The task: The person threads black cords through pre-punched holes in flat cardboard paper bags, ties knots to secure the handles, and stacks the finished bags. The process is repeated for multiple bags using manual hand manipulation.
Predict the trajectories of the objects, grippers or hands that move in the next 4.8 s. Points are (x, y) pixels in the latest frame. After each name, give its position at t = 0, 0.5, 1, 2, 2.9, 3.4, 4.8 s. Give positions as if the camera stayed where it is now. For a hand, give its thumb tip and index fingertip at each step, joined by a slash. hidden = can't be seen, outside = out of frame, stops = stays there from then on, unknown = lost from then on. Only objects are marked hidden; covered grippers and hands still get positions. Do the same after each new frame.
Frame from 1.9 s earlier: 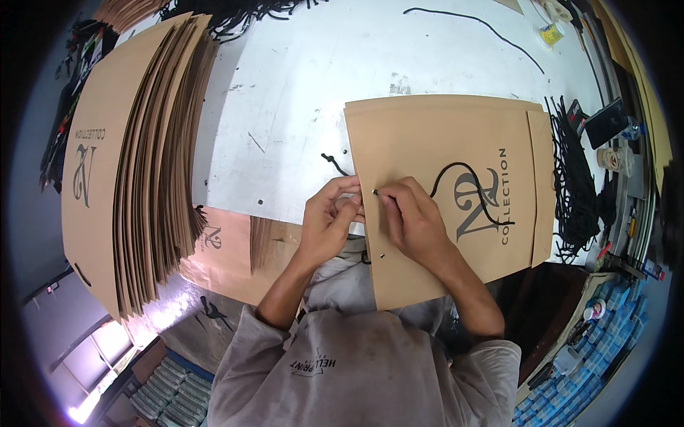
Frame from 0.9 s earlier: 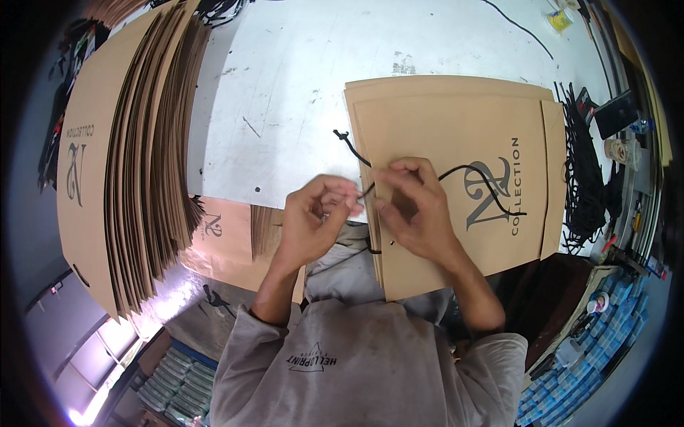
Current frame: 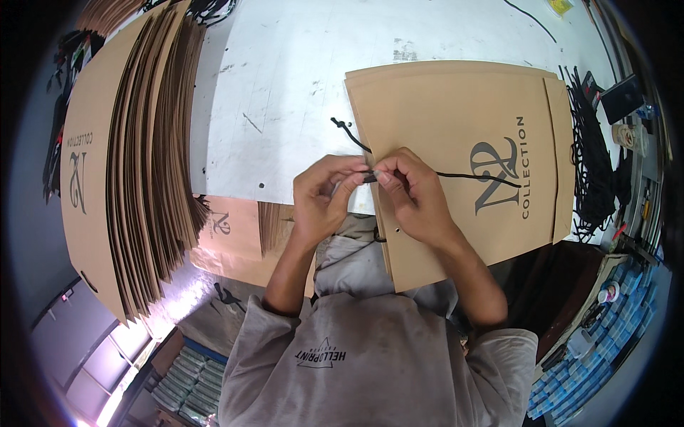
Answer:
brown paper bag with logo: (462, 174) (462, 174) (472, 166) (481, 165) stops
black cord: (438, 174) (432, 162) (424, 158) (433, 163) (405, 165) (403, 165) (398, 167)
left hand: (361, 177)/(363, 167) (343, 220)/(349, 218) (391, 207)/(384, 200) (364, 205)/(358, 195) (383, 211)/(374, 210) (388, 217)/(391, 208) (389, 210)/(394, 207)
right hand: (382, 178)/(377, 172) (368, 172)/(370, 172) (500, 191)/(501, 191) (412, 214)/(413, 205) (396, 219)/(392, 208) (405, 214)/(399, 203) (403, 208)/(394, 210)

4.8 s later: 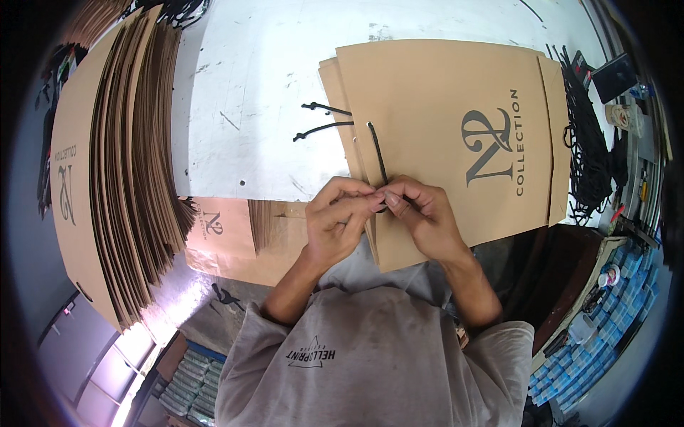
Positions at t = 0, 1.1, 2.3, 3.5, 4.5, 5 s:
brown paper bag with logo: (455, 149) (446, 6) (77, 181) stops
brown paper bag with logo: hidden (318, 278) (318, 278) (469, 145) (455, 149) (455, 149)
black cord: (379, 156) outside (83, 296) stops
black cord: hidden hidden hidden (558, 76) (449, 144) (423, 142)
left hand: (372, 201)/(378, 197) (292, 141)/(271, 131) (302, 143)/(291, 144) (359, 153)/(336, 126) (348, 168)/(342, 142) (365, 168)/(357, 135)

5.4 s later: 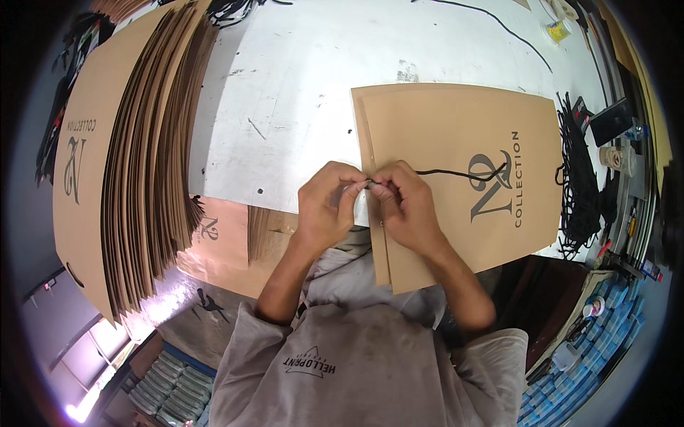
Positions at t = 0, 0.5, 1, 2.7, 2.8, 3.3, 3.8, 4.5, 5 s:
black cord: (430, 172) (436, 172) (432, 170) (418, 174) (418, 175) (413, 174) (396, 175) (389, 173) (383, 165)
left hand: (358, 182)/(360, 174) (356, 179)/(360, 175) (339, 173)/(347, 171) (378, 227)/(381, 195) (379, 226)/(381, 195) (382, 220)/(388, 202) (366, 213)/(366, 208) (363, 218)/(365, 213) (329, 193)/(314, 169)
right hand: (379, 187)/(377, 180) (382, 188)/(374, 171) (377, 188)/(368, 171) (397, 228)/(399, 221) (398, 228)/(399, 221) (394, 248)/(385, 241) (385, 217)/(383, 205) (382, 223)/(380, 217) (461, 123)/(474, 70)

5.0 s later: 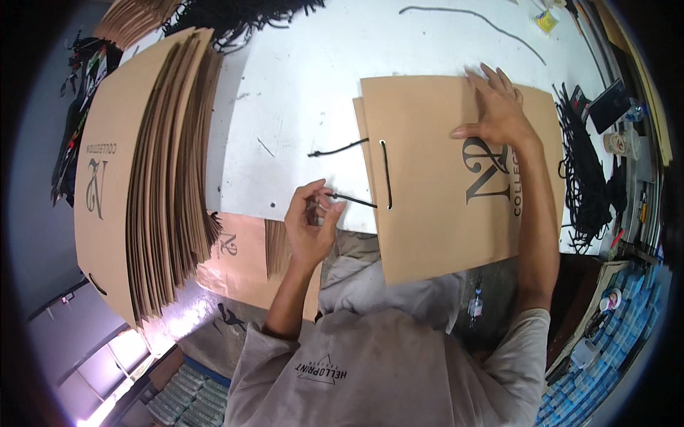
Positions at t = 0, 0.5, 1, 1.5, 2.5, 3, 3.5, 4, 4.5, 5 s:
brown paper bag with logo: (464, 173) (494, 34) (449, 175) (444, 175) (458, 189) (458, 189) (456, 192) (453, 191) stops
black cord: (387, 174) (371, 163) (336, 141) stops
black cord: hidden hidden hidden (560, 128) (472, 158) (468, 181) stops
left hand: (337, 204)/(321, 182) (293, 185)/(291, 169) (287, 167)/(286, 161) (319, 182)/(311, 176) (371, 189)/(358, 168) (360, 191)/(361, 168) (367, 199)/(365, 171) stops
right hand: (459, 126)/(465, 73) (603, 109)/(609, 83) (512, 206)/(516, 195) (557, 123)/(560, 115) (419, 134)/(418, 122) (393, 193)/(393, 187) (387, 195)/(388, 192) (386, 192)/(387, 189) stops

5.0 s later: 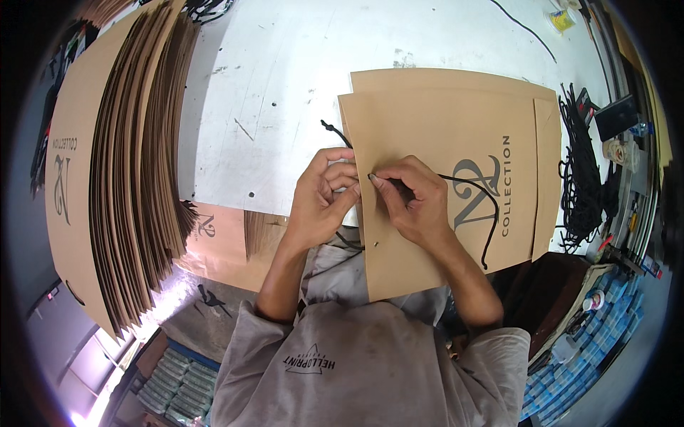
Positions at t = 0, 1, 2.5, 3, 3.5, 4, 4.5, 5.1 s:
brown paper bag with logo: (453, 186) (452, 181) (452, 181) (459, 176) stops
black cord: (470, 183) (424, 200) (405, 160) (428, 168) (422, 166) (420, 163) (385, 171) (376, 166)
left hand: (359, 188)/(355, 154) (351, 187)/(355, 164) (296, 188)/(286, 172) (358, 211)/(358, 196) (364, 224)/(366, 189) (343, 218)/(343, 198) (369, 231)/(369, 192) (356, 220)/(359, 210)
right hand: (381, 181)/(379, 177) (367, 215)/(365, 216) (474, 208)/(472, 185) (403, 229)/(405, 222) (389, 223)/(389, 218) (383, 226)/(386, 208) (358, 278)/(348, 277) (375, 214)/(367, 212)

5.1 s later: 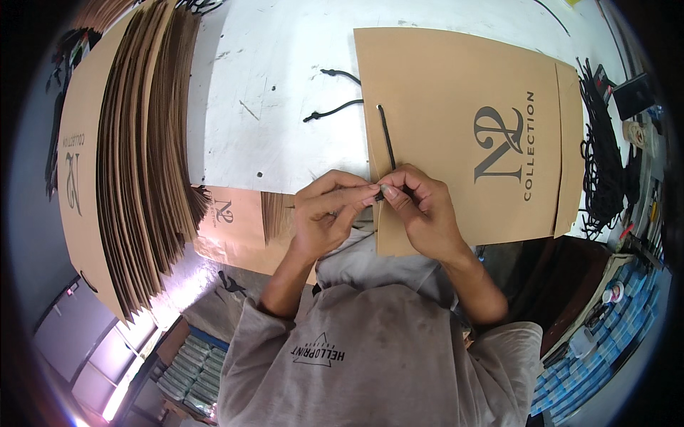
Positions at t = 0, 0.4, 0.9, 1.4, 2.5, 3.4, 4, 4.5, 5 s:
brown paper bag with logo: (470, 142) (470, 142) (475, 136) hidden (83, 174) stops
brown paper bag with logo: hidden hidden hidden (479, 132) (479, 132) (489, 141) (488, 150) stops
black cord: (387, 141) (385, 142) (385, 137) hidden (88, 287) stops
black cord: hidden hidden hidden hidden (590, 129) (500, 170) (501, 182) (496, 177) (478, 151)
left hand: (366, 196)/(369, 186) (352, 214)/(351, 212) (265, 149)/(260, 139) (272, 138)/(271, 137) (277, 137)/(273, 137) (398, 159)/(379, 125) (396, 168)/(389, 121) (390, 148)/(396, 124) (389, 164)/(394, 139)
right hand: (386, 190)/(378, 188) (373, 203)/(372, 197) (487, 91)/(489, 34) unknown

